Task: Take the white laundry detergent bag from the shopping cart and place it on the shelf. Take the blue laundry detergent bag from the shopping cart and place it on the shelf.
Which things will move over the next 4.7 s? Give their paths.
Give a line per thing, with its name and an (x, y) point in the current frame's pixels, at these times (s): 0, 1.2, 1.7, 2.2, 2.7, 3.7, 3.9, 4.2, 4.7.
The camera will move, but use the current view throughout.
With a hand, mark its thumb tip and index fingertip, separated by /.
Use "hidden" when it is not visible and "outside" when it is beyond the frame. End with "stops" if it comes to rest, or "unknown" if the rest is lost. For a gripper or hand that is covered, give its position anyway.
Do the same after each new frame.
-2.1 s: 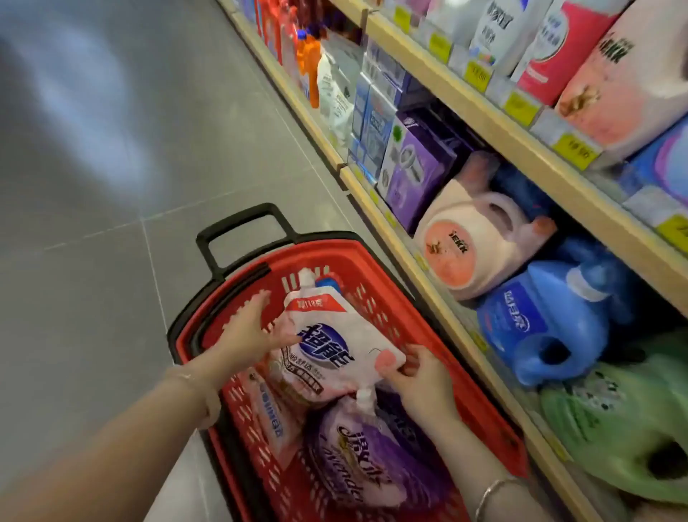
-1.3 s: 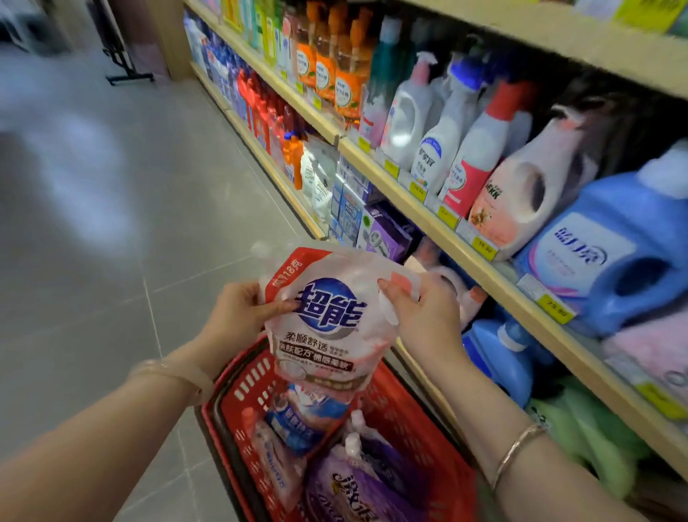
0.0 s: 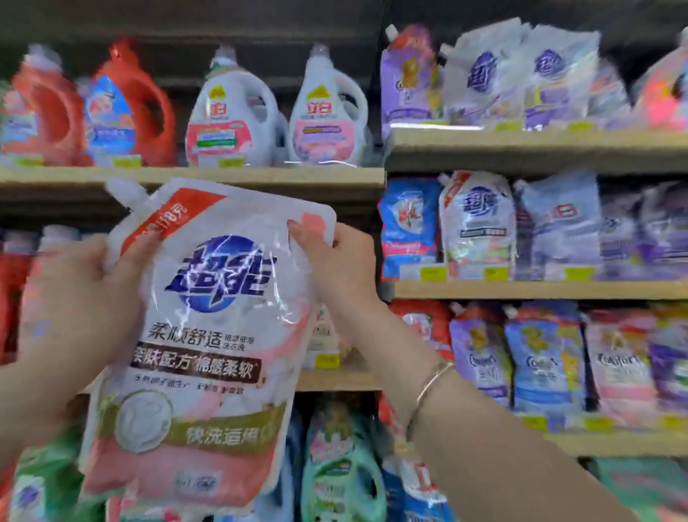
white laundry detergent bag: (204, 339) (540, 217) (556, 185) (525, 197) (509, 218) (500, 224) (513, 224) (511, 226) hidden
left hand: (167, 227)/(156, 262) (503, 170)/(477, 176) (512, 253)/(481, 187) (488, 251)/(464, 192) (484, 239)/(454, 216) (475, 226)/(444, 203) (460, 222)/(436, 200) (405, 235)/(389, 217) (163, 338)/(123, 310)
right hand: (287, 220)/(294, 248) (570, 172)/(569, 181) (585, 159)/(582, 165) (547, 174)/(547, 179) (526, 193)/(527, 201) (487, 245)/(495, 209) (482, 234)/(496, 198) (422, 244)/(428, 216) (199, 350)/(221, 306)

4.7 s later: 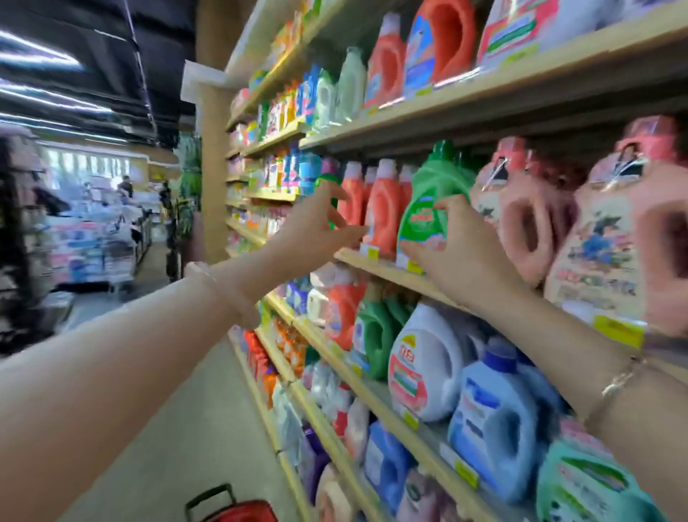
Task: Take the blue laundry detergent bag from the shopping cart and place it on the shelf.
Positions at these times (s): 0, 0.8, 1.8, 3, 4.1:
blue laundry detergent bag: hidden (190, 499) outside (243, 294) (631, 85)
left hand: (369, 225)/(351, 199) (228, 397)/(224, 382) outside (252, 313)/(258, 300) (630, 93)/(611, 105)
right hand: (391, 241)/(430, 211) (253, 404)/(271, 396) outside (270, 250)/(277, 258) outside

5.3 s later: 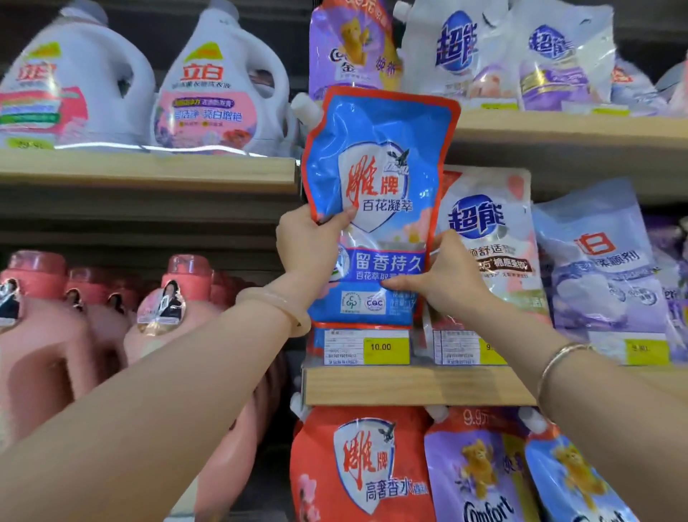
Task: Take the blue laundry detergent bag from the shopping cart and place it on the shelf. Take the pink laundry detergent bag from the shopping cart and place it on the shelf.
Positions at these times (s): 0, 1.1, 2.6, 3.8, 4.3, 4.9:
blue laundry detergent bag: (373, 210) (356, 266) hidden hidden hidden hidden
left hand: (355, 206)/(349, 209) (319, 222)/(317, 250) unknown
right hand: (381, 282)/(422, 250) (338, 287)/(366, 232) unknown

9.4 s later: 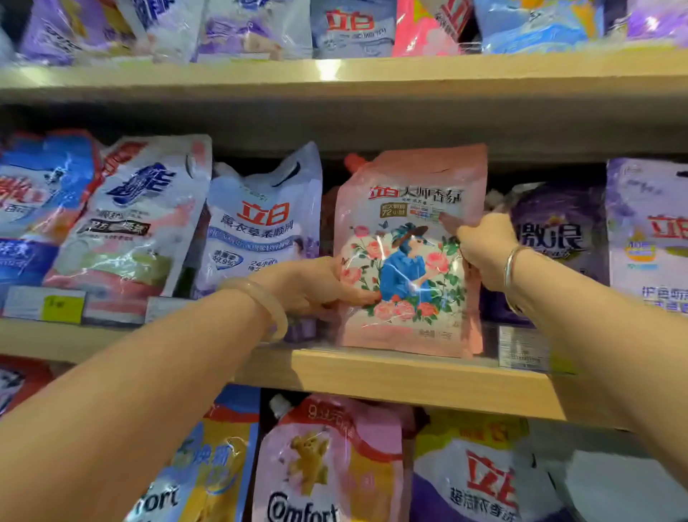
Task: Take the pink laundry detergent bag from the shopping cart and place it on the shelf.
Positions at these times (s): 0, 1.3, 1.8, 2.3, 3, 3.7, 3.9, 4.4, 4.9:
pink laundry detergent bag: (409, 253) (338, 256) (331, 252) (332, 247) hidden hidden hidden hidden hidden
left hand: (376, 302)/(359, 297) (313, 279)/(305, 254) (268, 298)/(265, 221) (223, 285)/(220, 210) unknown
right hand: (439, 217)/(448, 231) (365, 310)/(385, 308) (341, 308)/(388, 297) (324, 242)/(378, 218) unknown

